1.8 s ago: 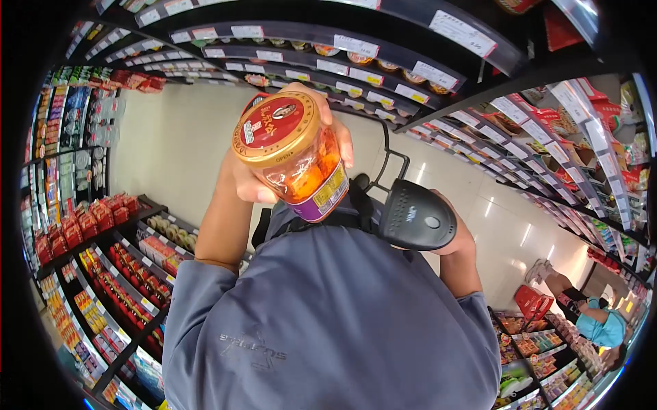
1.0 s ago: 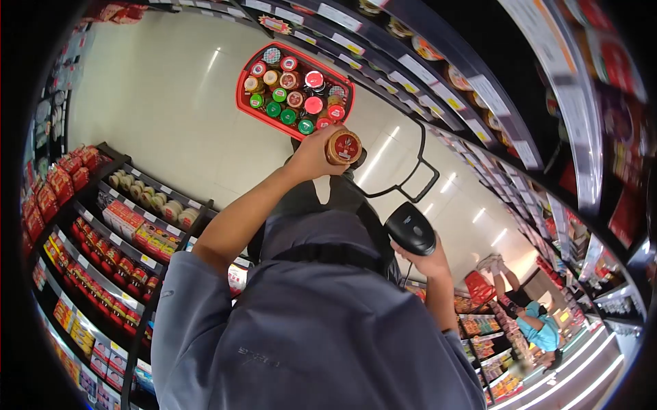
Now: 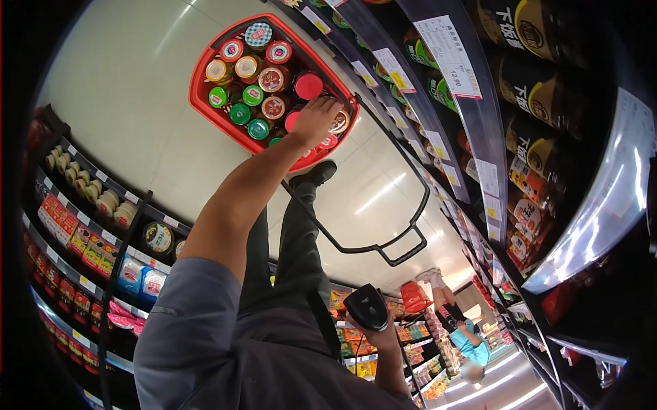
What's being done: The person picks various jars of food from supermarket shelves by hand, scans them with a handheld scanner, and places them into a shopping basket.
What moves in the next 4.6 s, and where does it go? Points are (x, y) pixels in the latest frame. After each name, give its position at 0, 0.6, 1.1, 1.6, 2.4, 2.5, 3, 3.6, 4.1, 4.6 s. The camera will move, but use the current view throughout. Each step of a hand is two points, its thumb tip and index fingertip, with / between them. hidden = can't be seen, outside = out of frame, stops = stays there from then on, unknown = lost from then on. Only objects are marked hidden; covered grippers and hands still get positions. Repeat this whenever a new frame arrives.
red-and-gold-lidded jar with purple label: (336, 121) (334, 113) (329, 104) (318, 105) stops
black handheld barcode scanner: (366, 309) (365, 302) (363, 307) (352, 333) (382, 332) (384, 328) (383, 330) (390, 317) (358, 322) (327, 321)
left hand: (330, 118)/(340, 105) (330, 107)/(338, 93) (322, 126)/(332, 104) (227, 217)/(222, 197) (218, 272)/(204, 248) (223, 282)/(209, 260) (233, 321)/(217, 300) (235, 305)/(220, 286) (234, 232)/(226, 214) (273, 166)/(272, 148)
right hand: (348, 323)/(357, 301) (349, 317)/(360, 300) (351, 322)/(366, 308) (336, 344)/(341, 342) (368, 342)/(369, 337) (369, 337)/(369, 332) (373, 338)/(376, 333) (377, 324)/(380, 325) (345, 329)/(346, 331) (312, 340)/(319, 335)

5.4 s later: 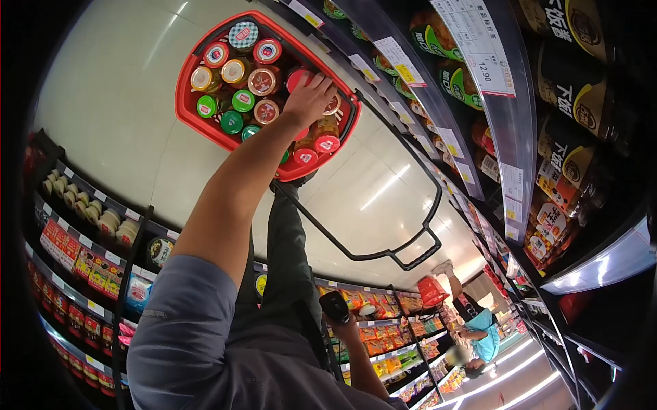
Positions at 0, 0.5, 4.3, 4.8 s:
red-and-gold-lidded jar with purple label: (328, 104) (326, 132) hidden hidden
black handheld barcode scanner: (335, 307) (336, 306) hidden (373, 358)
left hand: (325, 103)/(333, 85) (330, 147)/(334, 111) unknown

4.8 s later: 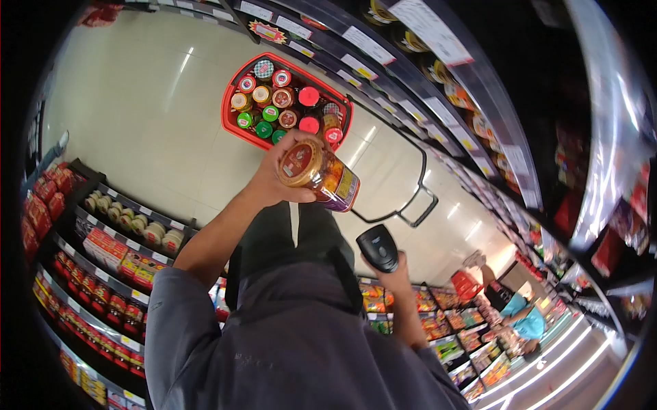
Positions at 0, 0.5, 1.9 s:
black handheld barcode scanner: (378, 249) (383, 252) (467, 279)
right hand: (363, 260)/(374, 253) (373, 265)/(380, 257) (459, 293)/(466, 279)

